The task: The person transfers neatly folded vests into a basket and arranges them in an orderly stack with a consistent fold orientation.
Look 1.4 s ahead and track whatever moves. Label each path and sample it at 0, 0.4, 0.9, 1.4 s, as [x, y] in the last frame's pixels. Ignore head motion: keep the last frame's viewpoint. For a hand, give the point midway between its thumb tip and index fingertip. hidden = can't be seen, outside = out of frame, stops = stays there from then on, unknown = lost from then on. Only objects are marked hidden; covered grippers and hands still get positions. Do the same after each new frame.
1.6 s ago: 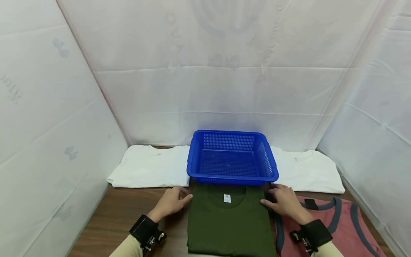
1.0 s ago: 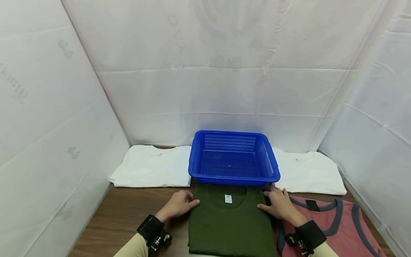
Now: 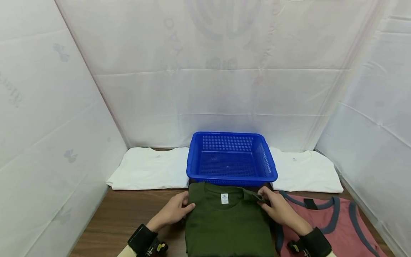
folded dark green shirt: [228, 220] [225, 215] [225, 191] hidden
left hand: [185, 206] [186, 197] [180, 182] unknown
right hand: [254, 201] [256, 196] [267, 181] unknown

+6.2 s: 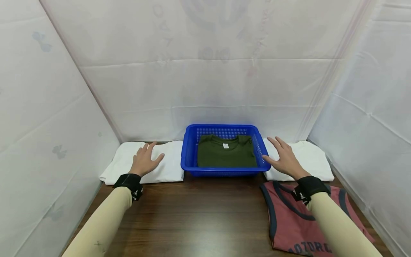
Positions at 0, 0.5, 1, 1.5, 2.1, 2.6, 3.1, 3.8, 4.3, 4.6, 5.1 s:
folded white shirt: [145, 162] [145, 162] [145, 162] [144, 164] [142, 172] [142, 179] [140, 188] [138, 198] [136, 207] [137, 207] [142, 207]
left hand: [154, 149] [146, 158] [146, 165] [145, 168] [143, 177] [141, 184] [140, 192] [137, 204] [135, 211] [125, 197] [109, 190]
right hand: [262, 148] [272, 156] [277, 163] [275, 165] [273, 167] [271, 170] [271, 172] [269, 175] [268, 177] [268, 177] [271, 181]

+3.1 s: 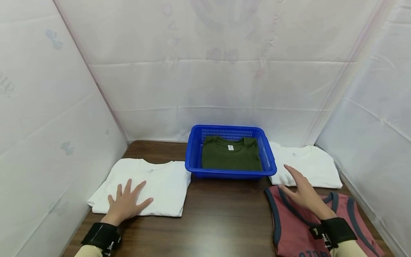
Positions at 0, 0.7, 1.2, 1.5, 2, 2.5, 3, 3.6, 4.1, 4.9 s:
folded white shirt: [144, 187] [142, 198] [139, 206] [140, 206] [145, 206] [148, 207] [157, 209] [171, 211] [181, 212] [200, 213]
left hand: [143, 191] [140, 203] [138, 211] [129, 196] [113, 188] [115, 190] [124, 192] [137, 195] [147, 195] [164, 196]
right hand: [277, 176] [275, 180] [274, 181] [274, 182] [277, 185] [276, 187] [271, 190] [269, 192] [265, 193] [258, 196]

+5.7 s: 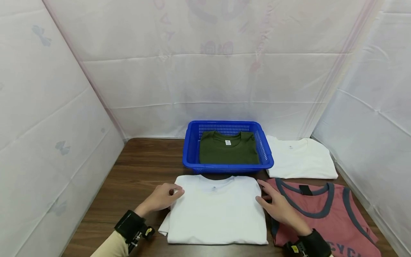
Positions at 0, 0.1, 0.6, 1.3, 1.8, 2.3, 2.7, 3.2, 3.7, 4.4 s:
left hand: [178, 192] [180, 192] [182, 191] [184, 191] [186, 193] [187, 196] [185, 197] [184, 197] [181, 199] [178, 198]
right hand: [252, 189] [252, 189] [249, 190] [246, 191] [244, 193] [244, 196] [245, 197] [245, 197] [250, 202] [256, 201]

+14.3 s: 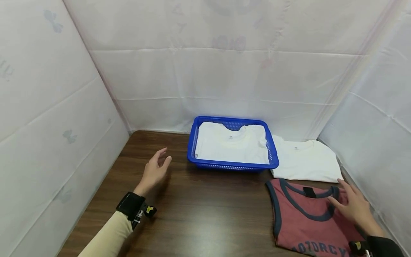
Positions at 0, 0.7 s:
right hand: [330, 187] [328, 202]

